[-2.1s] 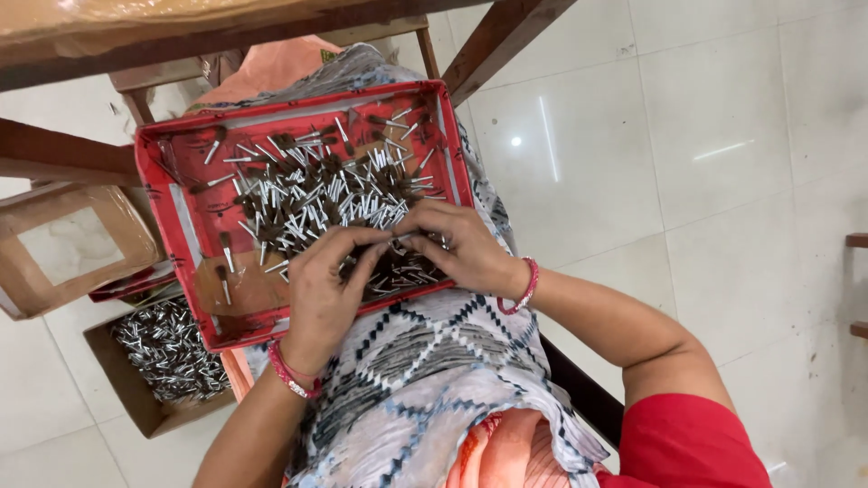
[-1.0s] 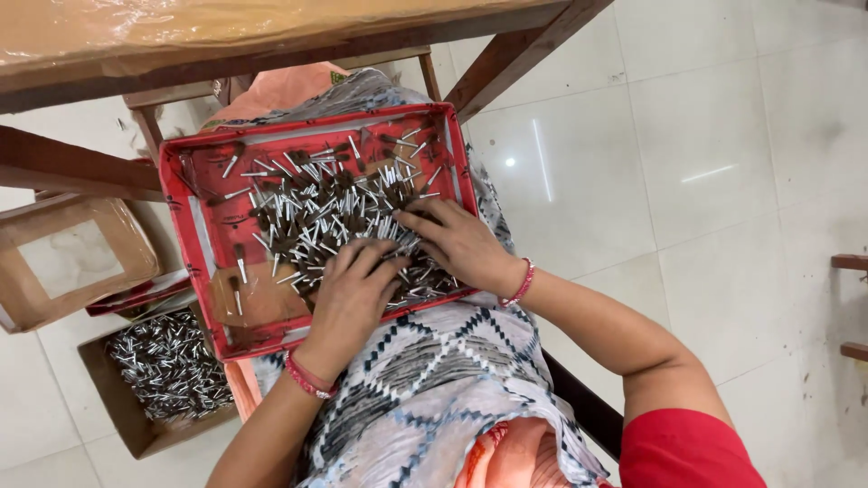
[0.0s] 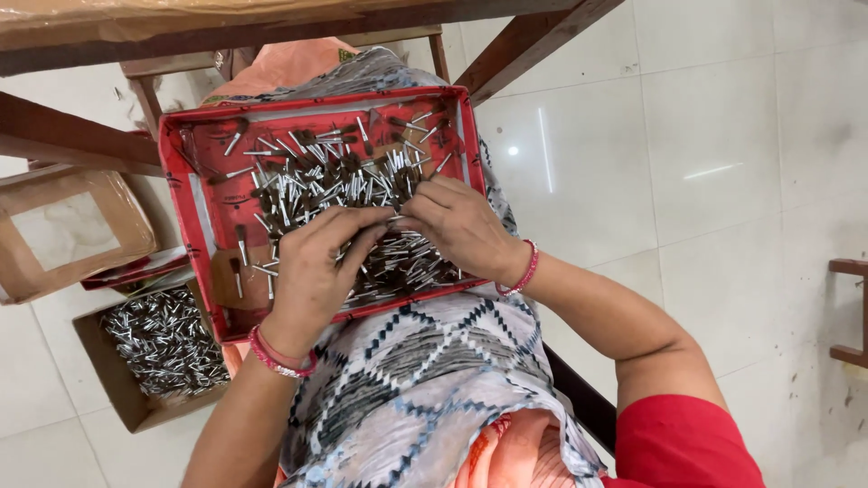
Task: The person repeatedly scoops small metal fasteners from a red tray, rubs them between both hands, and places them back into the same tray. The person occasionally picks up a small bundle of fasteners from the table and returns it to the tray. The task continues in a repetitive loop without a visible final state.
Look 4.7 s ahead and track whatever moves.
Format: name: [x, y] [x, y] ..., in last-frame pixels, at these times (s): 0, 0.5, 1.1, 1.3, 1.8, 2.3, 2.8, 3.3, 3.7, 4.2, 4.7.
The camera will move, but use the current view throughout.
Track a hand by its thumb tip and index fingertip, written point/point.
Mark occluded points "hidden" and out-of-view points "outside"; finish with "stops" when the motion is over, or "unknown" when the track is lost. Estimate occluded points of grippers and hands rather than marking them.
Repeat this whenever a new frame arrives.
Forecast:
bundle of metal brush tips: hidden hidden outside outside outside outside [354, 95] [350, 199] [329, 159] [332, 159] hidden
left hand: [382, 232]/[386, 210] [337, 248]/[331, 226] [306, 194]/[305, 173] [296, 193]/[299, 176] [316, 207]/[320, 191] [299, 222]/[302, 205] [326, 204]/[257, 102] [377, 229]/[371, 150] [261, 122]/[285, 87] [271, 108]/[289, 76] [329, 130]/[324, 90]
right hand: [401, 230]/[414, 219] [414, 180]/[403, 159] outside outside outside outside [337, 90]/[321, 69] [338, 183]/[322, 168] [360, 123]/[322, 126] [355, 122]/[318, 120] [339, 120]/[302, 107]

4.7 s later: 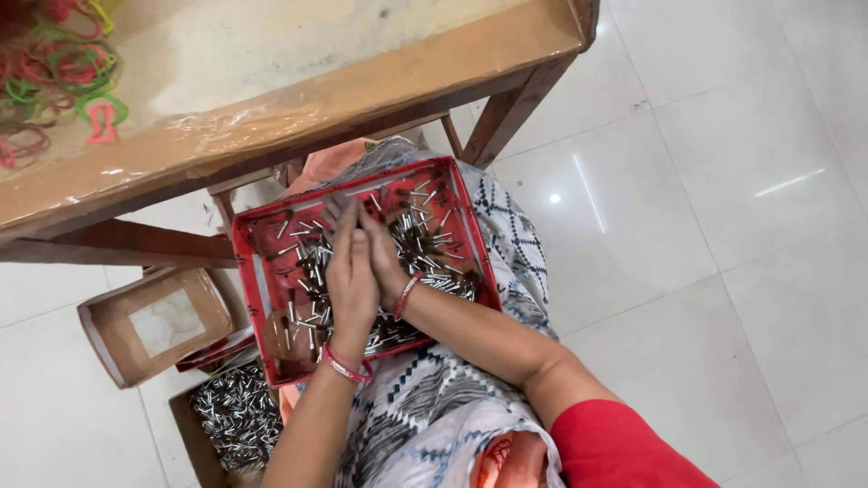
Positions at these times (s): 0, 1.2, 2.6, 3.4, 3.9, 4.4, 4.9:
bundle of metal brush tips: hidden hidden hidden [336, 236] [336, 237] [334, 245] [320, 255]
left hand: [343, 223]/[336, 193] [323, 222]/[317, 196] [328, 217]/[317, 191] [332, 273]/[325, 266] [328, 272]/[321, 264] [314, 269]/[304, 256] [254, 252]/[261, 218]
right hand: [352, 212]/[324, 206] [333, 226]/[307, 227] [334, 217]/[303, 218] [354, 200]/[311, 204] [354, 201]/[309, 209] [342, 207]/[309, 218] [335, 219]/[308, 233]

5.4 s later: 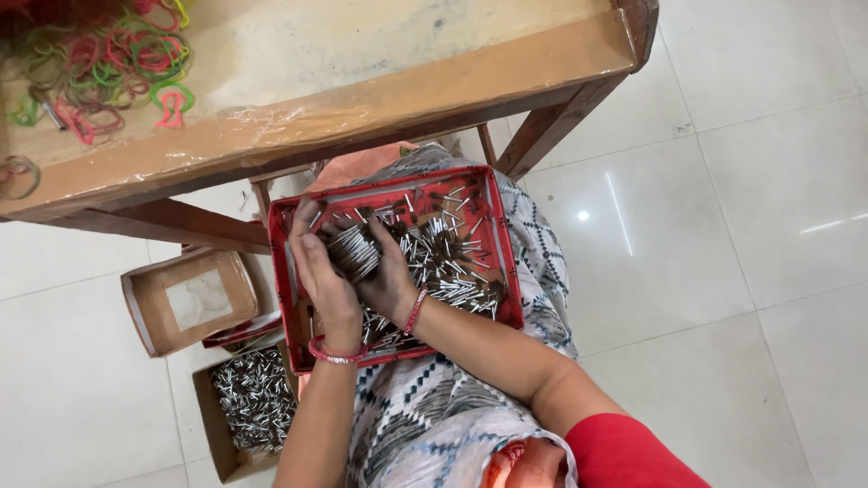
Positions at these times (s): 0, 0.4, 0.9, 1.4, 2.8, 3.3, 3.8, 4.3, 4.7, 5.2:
left hand: [311, 232]/[317, 203] [358, 215]/[352, 186] [352, 224]/[345, 198] [360, 218]/[357, 192] [355, 214]/[348, 188] [364, 216]/[359, 191] [374, 222]/[365, 191] [393, 225]/[383, 198] [404, 223]/[400, 194] [405, 222]/[402, 196]
right hand: [370, 218]/[337, 222] [368, 219]/[337, 222] [362, 224]/[335, 225] [373, 219]/[347, 223] [371, 213]/[347, 206] [380, 214]/[355, 211] [388, 219]/[363, 216] [405, 223]/[379, 219] [418, 217]/[387, 210] [427, 209]/[388, 206]

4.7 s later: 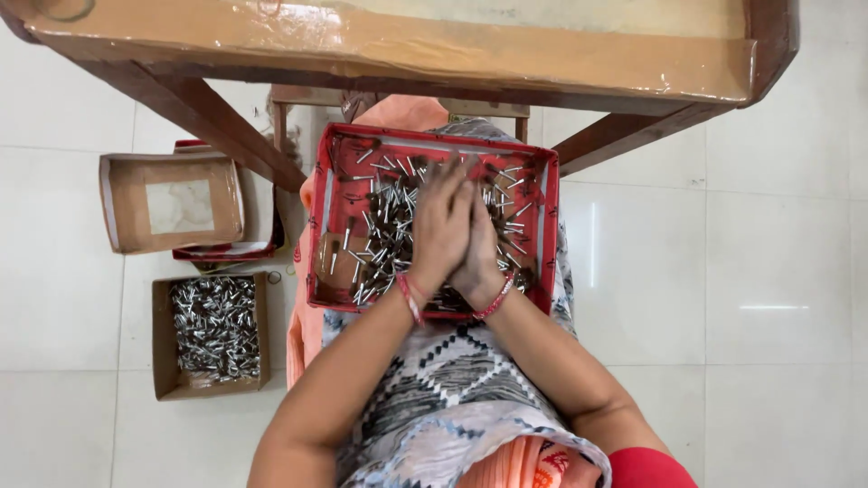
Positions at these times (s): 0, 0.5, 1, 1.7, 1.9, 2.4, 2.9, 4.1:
left hand: [474, 191]/[474, 160] [473, 191]/[474, 162] [467, 179]/[469, 153] [493, 196]/[496, 169] [495, 198]/[499, 172] [512, 208]/[513, 178] [528, 210]/[533, 182] [523, 211]/[529, 182]
right hand: [484, 189]/[448, 172] [497, 183]/[449, 168] [504, 183]/[455, 166] [519, 186]/[471, 164] [523, 185]/[474, 163] [539, 193]/[486, 176] [554, 197]/[505, 174] [551, 194]/[496, 174]

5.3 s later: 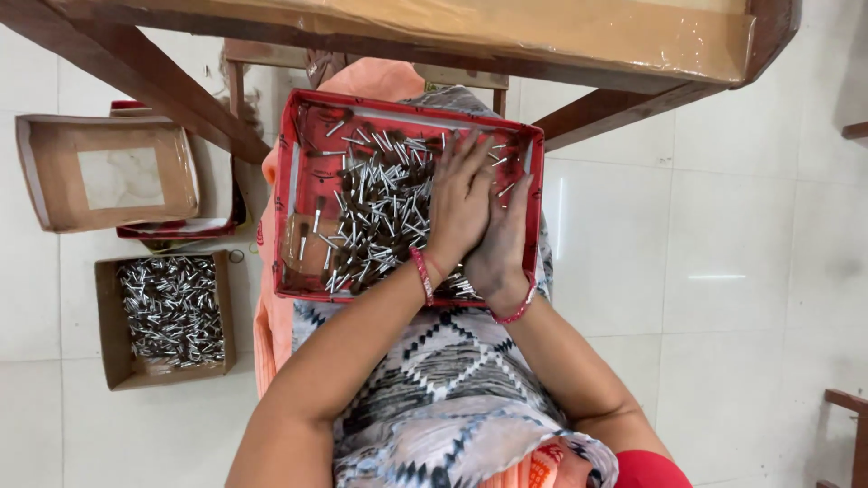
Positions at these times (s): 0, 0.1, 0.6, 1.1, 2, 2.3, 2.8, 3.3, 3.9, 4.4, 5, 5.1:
bundle of metal brush tips: hidden hidden hidden hidden [409, 188] [391, 200] [381, 194] [372, 191] [362, 188] [367, 194] hidden hidden
left hand: [500, 184]/[504, 157] [499, 189]/[504, 161] [439, 174]/[447, 139] [429, 177]/[433, 141] [408, 160]/[415, 131] [398, 169]/[402, 137] [415, 187]/[416, 152] [389, 169]/[393, 135] [381, 162]/[380, 130] [374, 157]/[374, 123] [398, 257]/[404, 220] [372, 240]/[381, 211]
right hand: [531, 180]/[478, 159] [524, 178]/[473, 156] [472, 149]/[419, 140] [452, 145]/[399, 137] [441, 150]/[390, 140] [430, 162]/[389, 154] [419, 163]/[379, 151] [414, 159]/[372, 151] [403, 163]/[363, 156] [406, 181]/[366, 172] [461, 292]/[446, 255] [466, 288]/[451, 264]

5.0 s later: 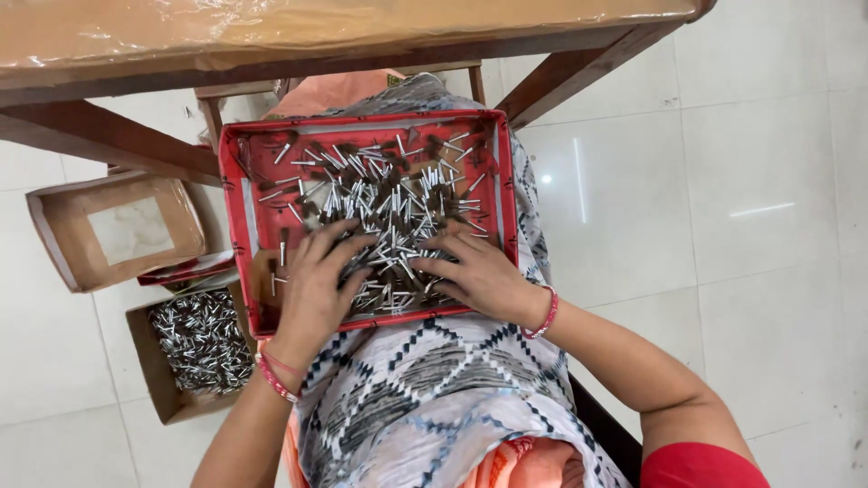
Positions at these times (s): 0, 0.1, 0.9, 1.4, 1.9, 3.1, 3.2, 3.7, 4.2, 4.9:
red tray full of metal brush tips: [369, 221] [369, 221] [369, 221] [369, 221] [369, 221] [362, 215] [363, 214] [362, 207] [318, 232] [134, 304]
left hand: [364, 267]/[361, 229] [334, 254]/[336, 224] [340, 281]/[351, 269] [391, 285]/[397, 260] [314, 229]/[304, 220] [234, 244]/[219, 223] [239, 260]/[217, 242] [240, 299]/[245, 277] [198, 348]/[194, 314] [37, 450]/[73, 400]
right hand: [438, 290]/[412, 256] [442, 285]/[421, 265] [465, 227]/[453, 210] [438, 223]/[441, 214] [444, 221]/[447, 216] [430, 248]/[436, 228] [437, 246]/[436, 223] [491, 177]/[496, 145] [467, 179]/[471, 138] [300, 192]/[288, 154]

